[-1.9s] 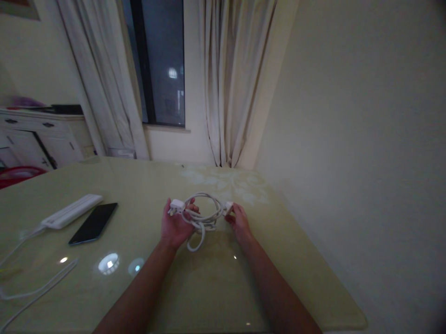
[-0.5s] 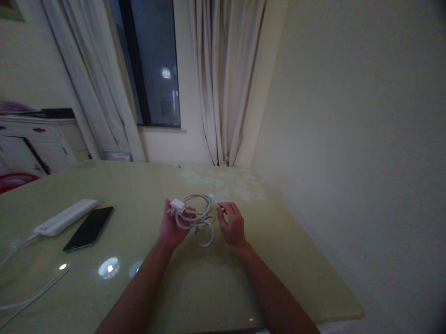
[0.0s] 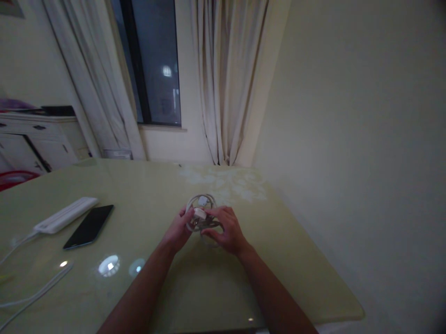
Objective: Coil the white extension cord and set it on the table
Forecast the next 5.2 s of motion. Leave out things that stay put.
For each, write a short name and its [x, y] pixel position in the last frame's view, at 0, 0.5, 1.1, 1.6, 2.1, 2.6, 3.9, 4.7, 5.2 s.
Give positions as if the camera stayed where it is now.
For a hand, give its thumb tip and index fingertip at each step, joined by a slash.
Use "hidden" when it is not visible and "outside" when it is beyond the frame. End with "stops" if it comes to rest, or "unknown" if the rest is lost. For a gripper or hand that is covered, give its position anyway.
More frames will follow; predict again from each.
white extension cord: [201, 213] [206, 214] [211, 213] [193, 216] [203, 216] [208, 216] [206, 220] [210, 233] [210, 234]
left hand: [195, 209]/[198, 210] [194, 211]/[202, 206] [210, 229]/[211, 207] [180, 207]/[187, 200] [189, 204]/[196, 202] [195, 202]/[199, 205] [188, 202]/[186, 202] [198, 211]/[195, 213] [202, 213]/[202, 207]
right hand: [203, 230]/[205, 212] [210, 213]/[209, 208] [211, 212]/[211, 212] [213, 210]/[213, 215] [221, 203]/[219, 209] [235, 196]/[230, 200] [242, 207]/[236, 190] [238, 197]/[233, 202] [221, 204]/[214, 209]

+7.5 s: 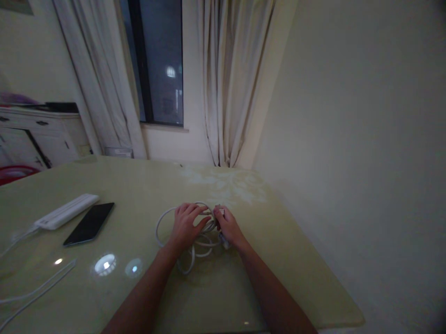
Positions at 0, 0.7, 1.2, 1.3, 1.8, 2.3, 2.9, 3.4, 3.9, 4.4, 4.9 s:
white extension cord: [203, 237] [201, 237] [199, 235] [199, 235] [203, 227] [221, 220] [212, 222] [204, 218] [182, 209] [188, 202] [186, 202]
left hand: [208, 217]/[208, 209] [204, 214]/[205, 209] [199, 208]/[198, 206] [200, 208]/[196, 205] [185, 199]/[181, 198] [169, 205]/[167, 197] [211, 214]/[210, 205] [188, 204]/[191, 199] [160, 199]/[160, 196] [202, 214]/[207, 211] [188, 202]/[191, 201]
right hand: [215, 208]/[214, 212] [209, 214]/[210, 211] [215, 212]/[214, 207] [215, 212]/[214, 207] [223, 205]/[221, 205] [251, 200]/[249, 200] [226, 208]/[217, 210] [213, 220]/[213, 204] [217, 220]/[213, 217] [212, 215]/[207, 214] [225, 211]/[222, 208]

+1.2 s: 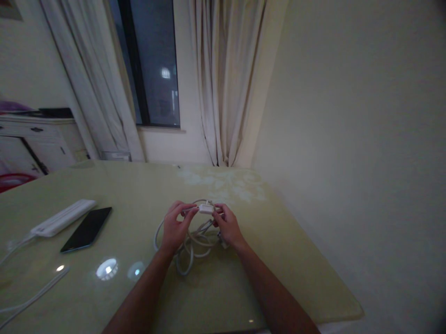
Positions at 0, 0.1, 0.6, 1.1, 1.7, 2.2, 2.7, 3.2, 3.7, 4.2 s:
white extension cord: [198, 235] [198, 235] [202, 227] [220, 219] [210, 222] [202, 218] [180, 210] [186, 203] [184, 203] [178, 200]
left hand: [197, 208]/[196, 207] [197, 208]/[194, 205] [183, 200]/[179, 199] [167, 206]/[165, 199] [210, 214]/[208, 204] [186, 204]/[189, 200] [157, 201]/[158, 198] [200, 214]/[205, 211] [186, 203]/[188, 201] [173, 202]/[175, 196]
right hand: [213, 211]/[213, 207] [213, 211]/[213, 207] [221, 204]/[219, 204] [249, 198]/[247, 198] [223, 207]/[215, 209] [211, 220]/[211, 204] [215, 219]/[212, 217] [210, 215]/[206, 214] [224, 210]/[221, 208] [222, 208]/[218, 204]

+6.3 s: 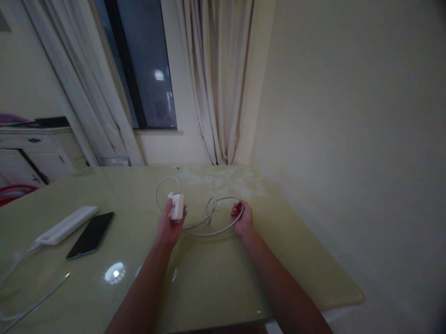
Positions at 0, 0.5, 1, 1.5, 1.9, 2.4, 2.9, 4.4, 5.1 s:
white extension cord: [206, 213] [214, 212] [212, 214] [198, 207] [195, 208] [195, 214] [201, 216] [191, 215] [185, 215]
left hand: [171, 200]/[175, 199] [180, 203]/[172, 193] [192, 211]/[189, 204] [202, 214]/[199, 205] [193, 210]/[192, 204] [179, 202]/[186, 202] [194, 207]/[195, 202] [178, 205]/[181, 201] [207, 222]/[214, 214]
right hand: [238, 201]/[239, 205] [251, 199]/[250, 199] [246, 197]/[245, 198] [226, 200]/[223, 197] [225, 202]/[221, 199] [226, 200]/[221, 203] [230, 199]/[226, 201] [205, 217]/[202, 221] [210, 218]/[206, 219]

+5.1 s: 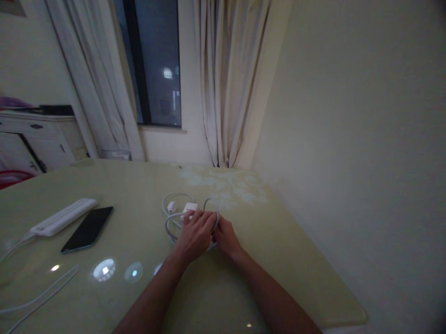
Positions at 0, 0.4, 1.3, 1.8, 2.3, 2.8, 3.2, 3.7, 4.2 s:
white extension cord: [187, 215] [187, 214] [195, 206] [190, 205] [176, 214] [174, 214] [180, 216] stops
left hand: [209, 224]/[217, 217] [211, 220]/[217, 209] [154, 209]/[158, 200] [181, 206]/[184, 197] [204, 215]/[205, 213] [205, 219]/[208, 212] [212, 222]/[215, 222] [218, 226]/[215, 239] [216, 218]/[213, 216]
right hand: [212, 220]/[207, 221] [208, 218]/[204, 221] [248, 197]/[245, 201] [239, 202]/[239, 207] [206, 228]/[206, 225] [202, 225]/[206, 223] [216, 218]/[210, 209] [216, 213]/[213, 207] [214, 214]/[211, 205]

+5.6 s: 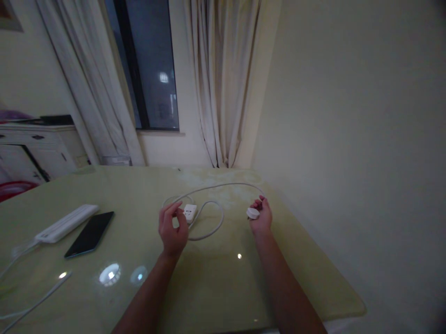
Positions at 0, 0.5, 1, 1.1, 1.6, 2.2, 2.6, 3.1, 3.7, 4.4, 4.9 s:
left hand: [179, 211]/[180, 204] [180, 211]/[174, 206] [195, 222]/[192, 210] [196, 224]/[194, 210] [201, 229]/[205, 225] [163, 204]/[171, 208] [169, 203]/[168, 208] [183, 213]/[179, 212] [172, 208]/[177, 209] [180, 206]/[179, 204] [197, 218]/[193, 213]
right hand: [263, 196]/[260, 199] [274, 201]/[270, 205] [272, 202]/[267, 203] [271, 204]/[267, 203] [268, 204]/[264, 203] [269, 203]/[262, 202] [266, 201]/[258, 202] [264, 201]/[257, 202] [263, 201]/[257, 202] [256, 200]/[253, 201] [228, 202]/[229, 208]

